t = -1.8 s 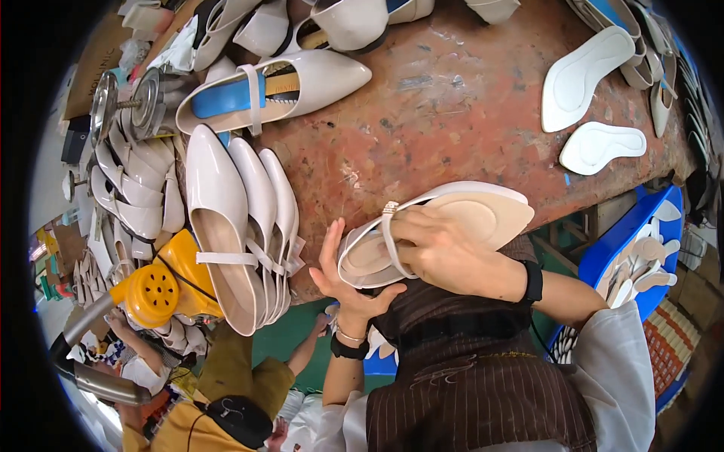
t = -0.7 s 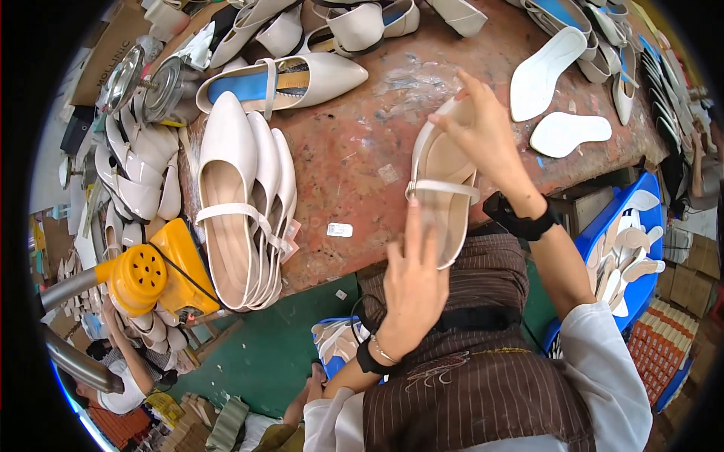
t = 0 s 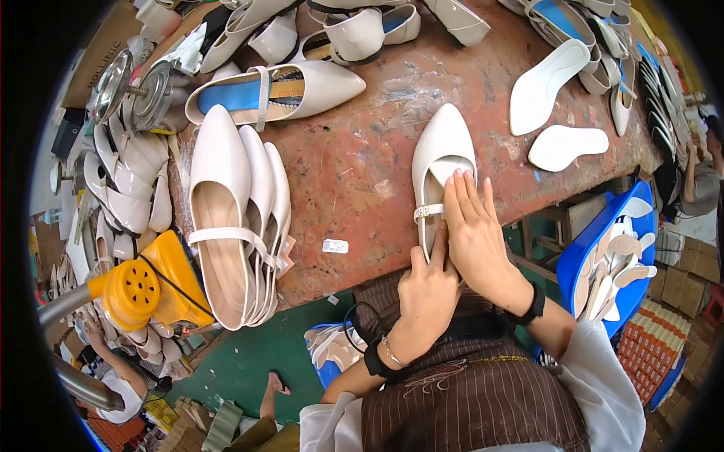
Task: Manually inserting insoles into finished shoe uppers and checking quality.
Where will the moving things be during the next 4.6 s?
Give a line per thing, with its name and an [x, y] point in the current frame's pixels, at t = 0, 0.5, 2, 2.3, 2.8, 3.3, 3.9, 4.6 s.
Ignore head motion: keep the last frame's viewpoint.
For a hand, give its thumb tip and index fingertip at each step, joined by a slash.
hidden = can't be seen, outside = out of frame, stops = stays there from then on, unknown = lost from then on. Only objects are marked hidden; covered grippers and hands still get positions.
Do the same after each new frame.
cream pointed strap shoe: [443, 175] [447, 168] [204, 175] stops
cream pointed strap shoe: hidden hidden hidden [573, 29] [573, 29] [499, 37] [524, 37] [435, 230]
cream pointed strap shoe: hidden hidden hidden hidden hidden hidden [577, 9] [469, 115]
cream pointed strap shoe: hidden hidden [516, 23] [542, 37] [475, 2] outside stops
beige and white insole: [445, 186] [438, 184] hidden hidden hidden hidden hidden [200, 243]
beige and white insole: [567, 147] [567, 147] hidden [494, 75] [567, 157] [560, 140] [504, 13] [457, 196]
left hand: [455, 275]/[451, 247] [453, 277]/[453, 244] [255, 278]/[227, 262] [404, 130]/[379, 74] outside [443, 96]/[448, 67] [460, 92]/[468, 65] [376, 277]/[373, 262]
right hand: [452, 204]/[452, 167] [432, 187]/[437, 167] [497, 46]/[497, 33] [509, 85]/[501, 63] [580, 155]/[570, 129] [575, 143]/[569, 121] [525, 42]/[524, 26] [505, 218]/[491, 166]

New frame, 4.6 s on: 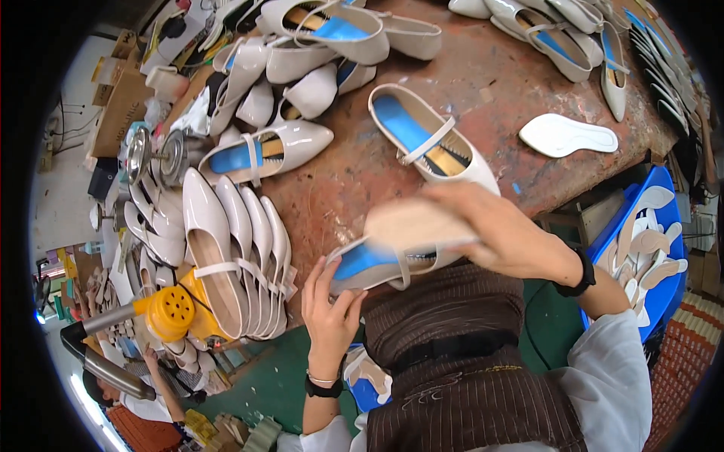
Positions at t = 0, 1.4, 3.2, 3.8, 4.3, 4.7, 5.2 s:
stack of nested cream shoes: [251, 260] [251, 260] [251, 260] [251, 260] [251, 260] [263, 277] [289, 233]
cream pointed strap shoe: [390, 260] [367, 262] [388, 217] [280, 245] [201, 250] [217, 245] hidden
beige and white insole: [419, 226] [410, 248] [393, 241] [331, 248] [281, 254] [249, 257] hidden
left hand: [363, 301]/[358, 288] [351, 304]/[325, 273] [423, 304]/[413, 279] [308, 374]/[298, 338] [237, 321]/[233, 314] [217, 305]/[232, 282] [262, 304]/[251, 277]
right hand: [455, 244]/[431, 197] [362, 304]/[344, 297] [386, 222]/[387, 198] [566, 138]/[569, 129] [559, 134]/[606, 124] [327, 304]/[332, 276] [297, 302]/[293, 270]

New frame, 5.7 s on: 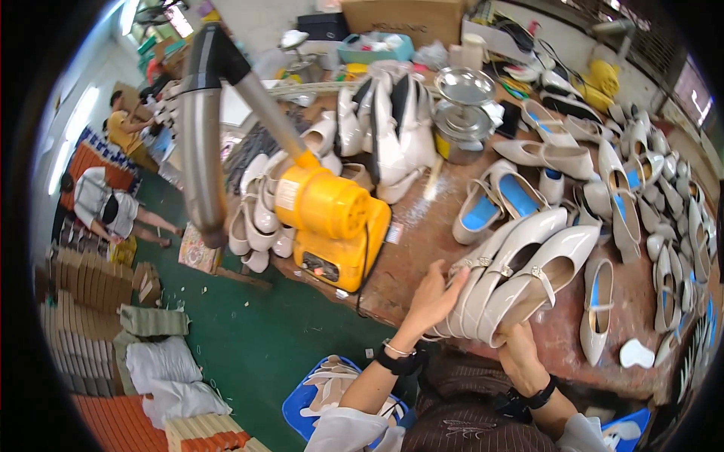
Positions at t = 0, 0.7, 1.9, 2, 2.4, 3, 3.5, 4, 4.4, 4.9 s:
stack of nested cream shoes: [515, 277] [485, 271] [228, 278] [223, 273] [228, 286] [253, 332] [284, 362] [299, 337] [284, 332] hidden
left hand: [462, 269]/[445, 266] [397, 326]/[395, 267] [227, 304]/[238, 283] [223, 302]/[234, 280] [219, 334]/[224, 301] [256, 355]/[262, 326] [320, 413]/[326, 393] [324, 380]/[334, 367] [292, 369]/[318, 347] unknown
right hand: [493, 326]/[495, 304] [494, 305]/[478, 307] [530, 248]/[525, 241] [530, 246]/[526, 238] [528, 246]/[523, 238] [473, 261]/[467, 259] [312, 365]/[299, 341] [324, 376]/[319, 350] [326, 378]/[295, 365] [433, 311]/[420, 303]

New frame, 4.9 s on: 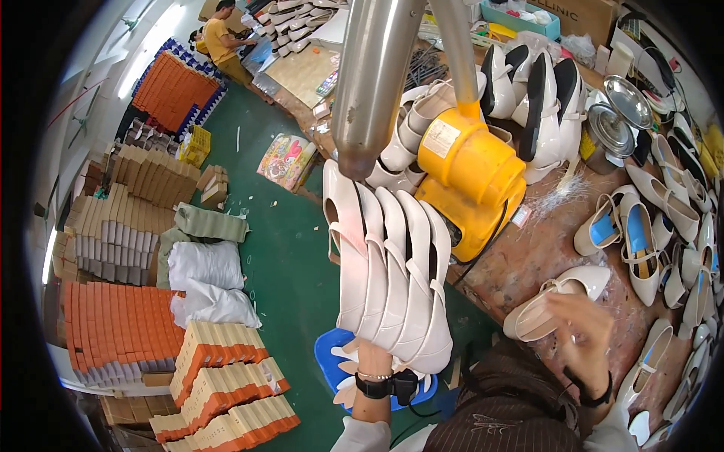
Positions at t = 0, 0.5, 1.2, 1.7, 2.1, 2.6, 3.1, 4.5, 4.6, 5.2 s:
stack of nested cream shoes: hidden hidden hidden [326, 241] [367, 346] [592, 74] [514, 38] [534, 70] stops
beige and white insole: [640, 427] [640, 427] [640, 427] [640, 427] [640, 427] [640, 427] [640, 427] [647, 406] [649, 406] [607, 396]
right hand: [556, 318]/[550, 307] [612, 305]/[611, 293] [608, 306]/[605, 295] [608, 307]/[606, 294] [603, 317]/[602, 304] [620, 365]/[624, 347] [616, 420]/[629, 402] [628, 428]/[640, 423] [628, 432]/[641, 425] [613, 396]/[609, 386]

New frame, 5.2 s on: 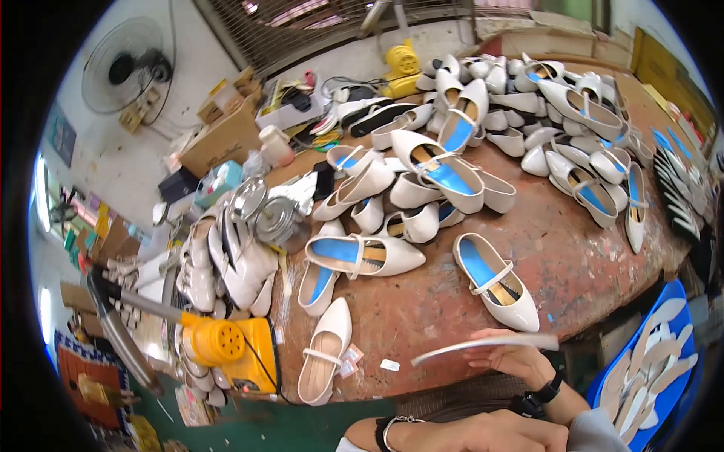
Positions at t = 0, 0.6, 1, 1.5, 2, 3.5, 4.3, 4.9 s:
cream pointed strap shoe: [496, 282] [496, 282] [518, 248] [495, 168] [491, 311] [458, 348] [476, 327] [478, 319]
cream pointed strap shoe: [608, 162] [608, 162] [608, 162] [621, 162] [472, 159] hidden hidden hidden
beige and white insole: [484, 345] [517, 291] [577, 290] [596, 164] [536, 331] [480, 339] [482, 320] [477, 335]
left hand: outside [477, 255]/[477, 230] [505, 281]/[518, 245] [475, 219]/[479, 176] [452, 328]/[466, 303] [437, 384]/[402, 340] [469, 384]/[466, 356] [483, 389]/[479, 369]
right hand: [495, 334]/[478, 336] [525, 281]/[515, 284] [586, 283]/[577, 268] [594, 173]/[603, 162] [545, 321]/[537, 308] [439, 373]/[423, 360] [487, 285]/[485, 263] [479, 330]/[475, 307]

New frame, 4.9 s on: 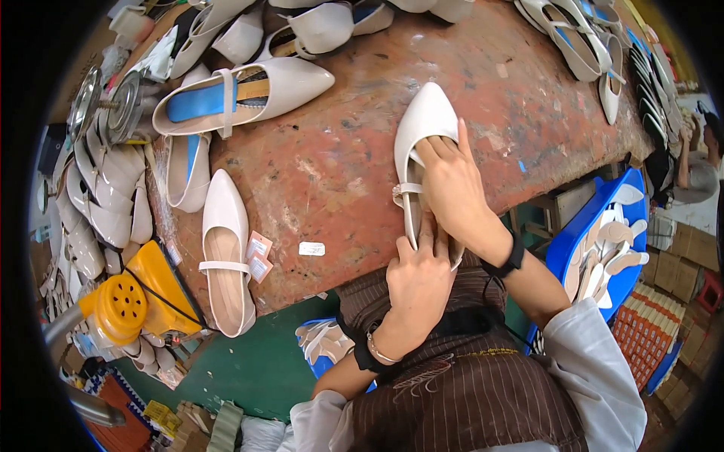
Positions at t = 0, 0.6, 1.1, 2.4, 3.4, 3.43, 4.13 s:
white insole: hidden hidden hidden [578, 286] [576, 278] [577, 279] [602, 294]
left hand: [444, 260]/[436, 234] [448, 257]/[441, 225] [448, 263]/[440, 223] [241, 286]/[224, 264] [274, 254]/[242, 233] [274, 252]/[242, 232] [254, 213]/[227, 193]
right hand: [429, 179]/[420, 147] [432, 172]/[428, 150] [430, 154]/[434, 142] [576, 288]/[587, 308] [578, 287]/[570, 291] [578, 285]/[571, 288] [608, 295]/[608, 298]

